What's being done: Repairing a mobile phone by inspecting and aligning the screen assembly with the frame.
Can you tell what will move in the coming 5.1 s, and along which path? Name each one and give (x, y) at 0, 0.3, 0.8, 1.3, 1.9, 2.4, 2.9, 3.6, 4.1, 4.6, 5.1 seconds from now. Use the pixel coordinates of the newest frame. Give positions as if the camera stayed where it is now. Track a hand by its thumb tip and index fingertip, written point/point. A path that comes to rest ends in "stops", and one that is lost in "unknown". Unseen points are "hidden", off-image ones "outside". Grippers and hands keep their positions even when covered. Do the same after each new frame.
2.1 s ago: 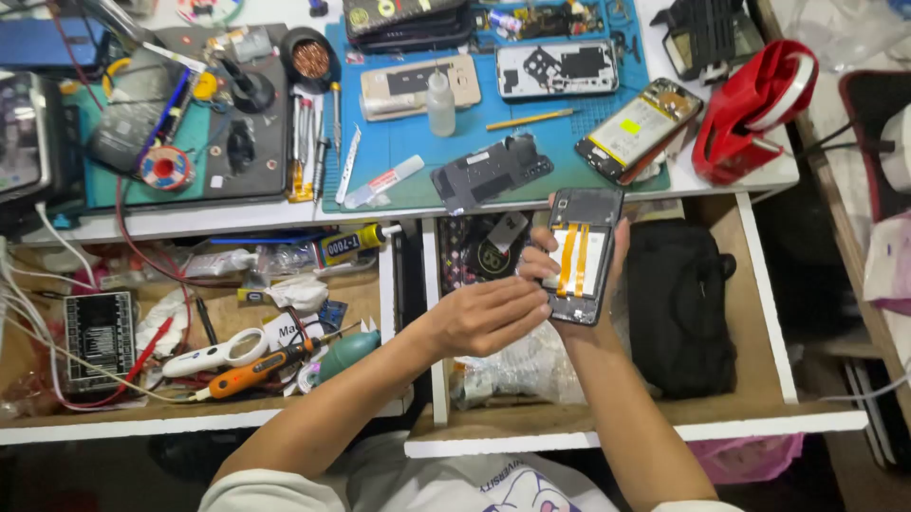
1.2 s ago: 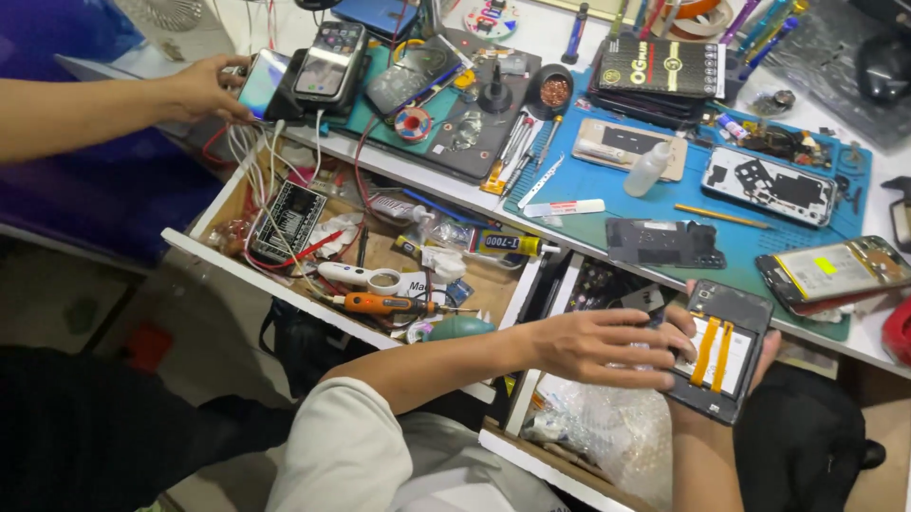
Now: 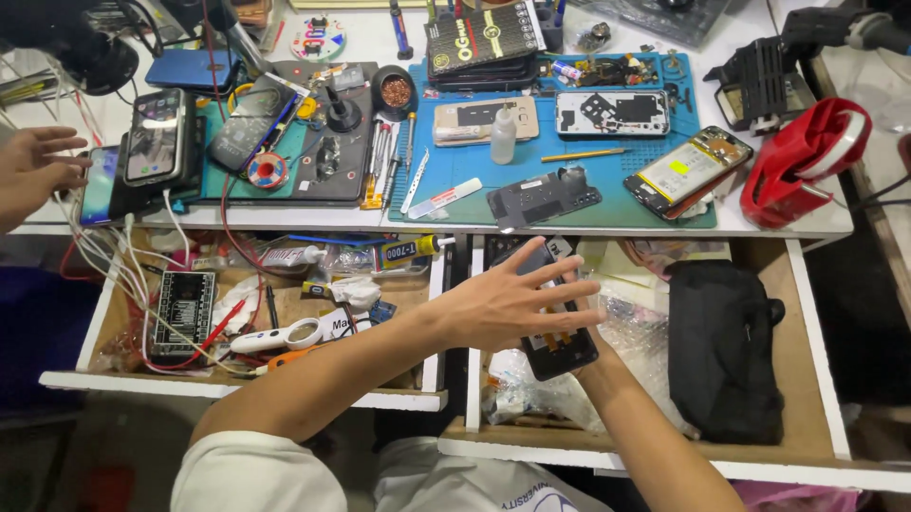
opened black smartphone with orange flex cables: (552, 324) (554, 339) (571, 324) (562, 270) (583, 284) (601, 282) stops
black OG Plus screen protector package: (483, 36) (483, 36) (483, 36) (483, 36) (483, 36) (502, 34) (499, 33) (492, 8) (554, 67) (482, 164) (593, 130)
left hand: (511, 331)/(598, 318) (520, 345)/(587, 322) (535, 343)/(592, 291) (602, 287)/(580, 247) (637, 279)/(586, 214) (449, 73)/(478, 24) (446, 76)/(469, 40) (440, 21)/(447, 19) (482, 119)/(501, 94) (408, 188)/(426, 176) (510, 168)/(530, 149)
right hand: (619, 259)/(561, 240) (626, 284)/(586, 263) (604, 268)/(562, 243) (592, 272)/(556, 248) (632, 262)/(584, 250) (660, 257)/(605, 241) stops

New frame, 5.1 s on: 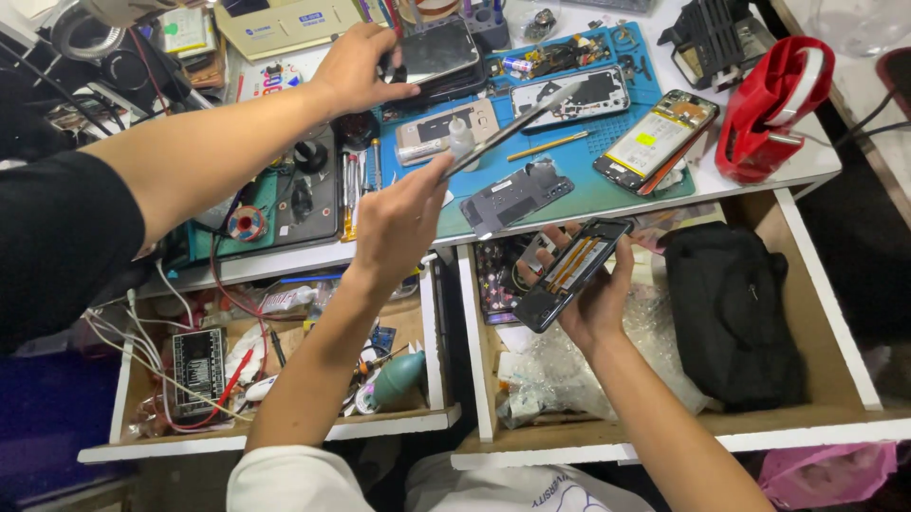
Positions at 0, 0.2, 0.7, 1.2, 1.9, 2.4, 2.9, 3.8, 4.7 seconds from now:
opened black smartphone with orange flex cables: (572, 272) (576, 269) (585, 266) (583, 268) (579, 264) (579, 268) (586, 264) (628, 258) (635, 268)
black OG Plus screen protector package: (510, 128) (610, 98) (665, 136) (663, 138) (642, 143) stops
left hand: (442, 180)/(455, 158) (537, 132)/(558, 115) (594, 137)/(622, 118) (614, 172)/(629, 147) (563, 286)/(574, 264) (569, 263)/(583, 246) (600, 254)/(599, 246) (611, 277)/(615, 264) (613, 304)/(625, 265)
right hand: (625, 234)/(568, 226) (631, 235)/(572, 222) (641, 237)/(587, 223) (640, 237)/(588, 225) (621, 244)/(572, 221) (622, 243)/(571, 217) (628, 230)/(580, 215) (655, 236)/(623, 226) (691, 243)/(632, 243)

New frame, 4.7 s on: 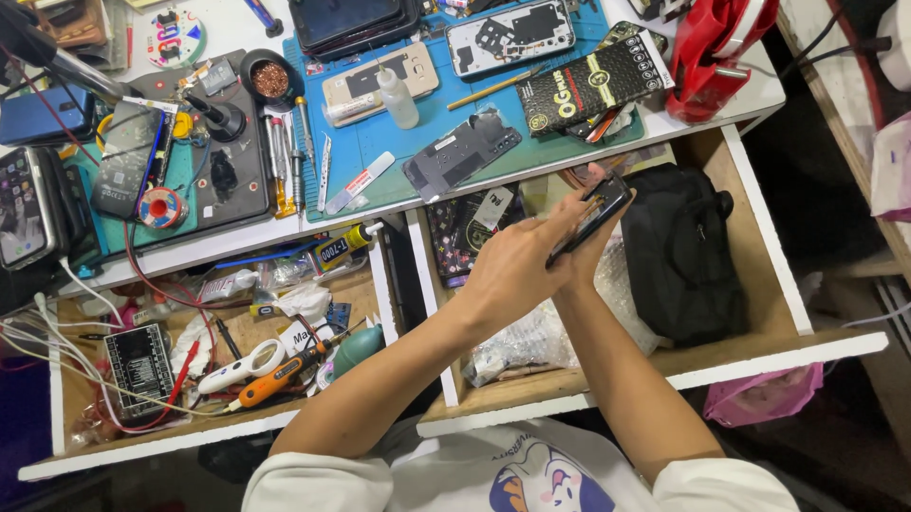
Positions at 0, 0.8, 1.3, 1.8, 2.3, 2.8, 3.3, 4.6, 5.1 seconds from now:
opened black smartphone with orange flex cables: (589, 220) (580, 226) (566, 229) (577, 228) (513, 240) (512, 243) (511, 235) (491, 291) (499, 271)
left hand: (569, 262)/(580, 219) (534, 264)/(537, 253) (522, 267)/(528, 239) (568, 309)/(504, 229) (435, 279)/(463, 185) (414, 223)/(410, 155) (491, 262)/(482, 280) (388, 282)/(471, 205) (413, 303)/(464, 190)
right hand: (645, 190)/(586, 194) (621, 192)/(582, 165) (568, 175)/(564, 190) (595, 187)/(571, 143) (575, 190)/(495, 172) (566, 194)/(494, 168) (554, 199)/(495, 169) (488, 237)/(447, 256) (507, 223)/(481, 246)

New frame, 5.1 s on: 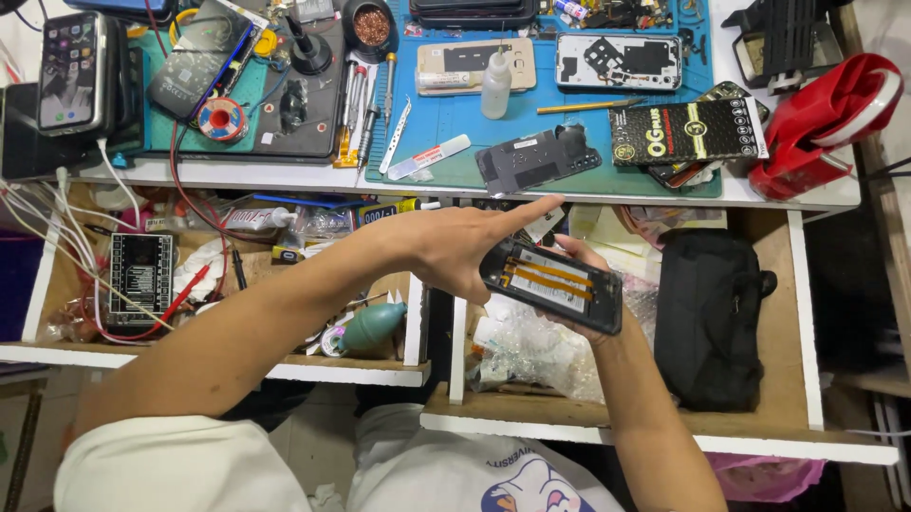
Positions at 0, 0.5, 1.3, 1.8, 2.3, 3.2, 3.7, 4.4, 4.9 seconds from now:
opened black smartphone with orange flex cables: (552, 284) (600, 256) (616, 248) (632, 259) (637, 246) (632, 244) (633, 249) (647, 264) (644, 255)
left hand: (476, 291)/(559, 195) (543, 303)/(569, 199) (568, 253)/(572, 221) (568, 283)/(589, 270) (590, 283)/(603, 271) (583, 280)/(619, 227) (579, 290)/(620, 225) (557, 300)/(578, 277) (569, 314)/(591, 254)
right hand: (560, 239)/(528, 254) (648, 230)/(602, 206) (667, 237)/(629, 198) (703, 254)/(633, 187) (686, 249)/(641, 195) (664, 240)/(653, 205) (683, 250)/(659, 202) (720, 265)/(663, 186) (708, 260)/(664, 192)

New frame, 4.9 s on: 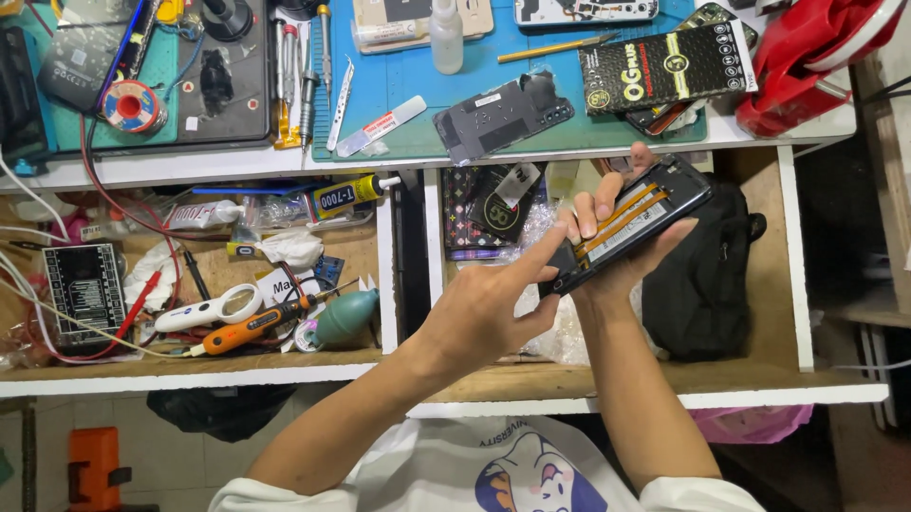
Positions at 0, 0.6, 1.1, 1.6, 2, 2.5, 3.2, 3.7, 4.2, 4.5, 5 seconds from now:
left hand: (546, 296)/(564, 231) (552, 289)/(574, 211) (559, 291)/(580, 208) (551, 292)/(570, 195) (544, 298)/(567, 201) (541, 293)/(558, 228) (549, 291)/(562, 255) (543, 292)/(545, 246) (538, 288)/(534, 237) (537, 288)/(525, 232) (536, 292)/(518, 235)
right hand: (694, 223)/(643, 147) (680, 212)/(659, 157) (680, 212)/(665, 158) (680, 208)/(662, 157) (687, 212)/(661, 158) (689, 215)/(649, 159) (694, 216)/(636, 155) (693, 218)/(632, 152) (683, 212)/(637, 151) stops

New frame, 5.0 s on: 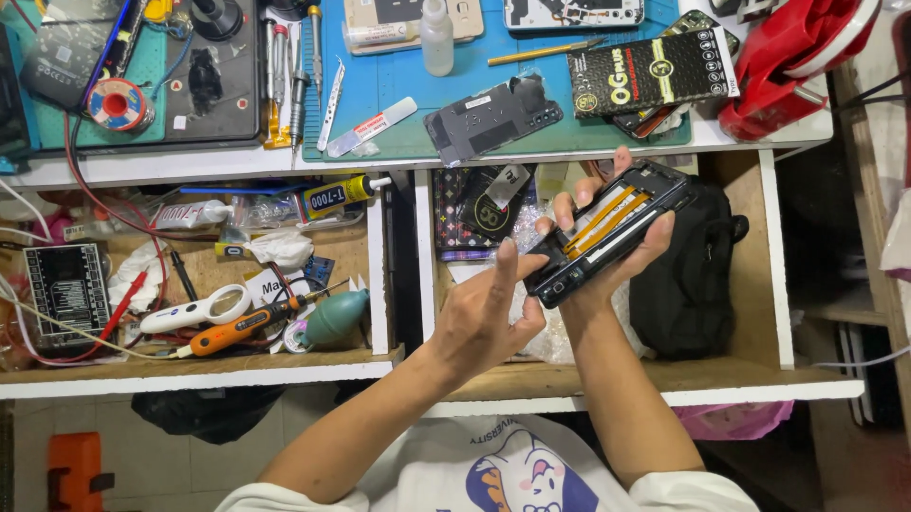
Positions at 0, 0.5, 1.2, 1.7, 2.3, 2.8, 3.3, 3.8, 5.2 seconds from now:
opened black smartphone with orange flex cables: (605, 232) (599, 232) (601, 232) (600, 232) (588, 228) (559, 219) (554, 210) (547, 212) (548, 219)
black phone midframe: (602, 226) (594, 223) (589, 219) (583, 215) (585, 224) (557, 220) (555, 211) (544, 213) (528, 208)
left hand: (526, 293)/(507, 237) (518, 290)/(495, 233) (512, 284)/(476, 216) (511, 276)/(496, 215) (531, 291)/(492, 220) (521, 289)/(461, 240) (509, 285)/(474, 241) (487, 271)/(465, 228) (465, 253)/(456, 206)
right hand: (671, 218)/(621, 150) (665, 216)/(611, 150) (660, 209)/(610, 151) (661, 208)/(604, 147) (657, 212)/(602, 136) (617, 194)/(547, 149) (606, 181)/(526, 154) (539, 204)/(537, 158) (534, 204)/(528, 168)

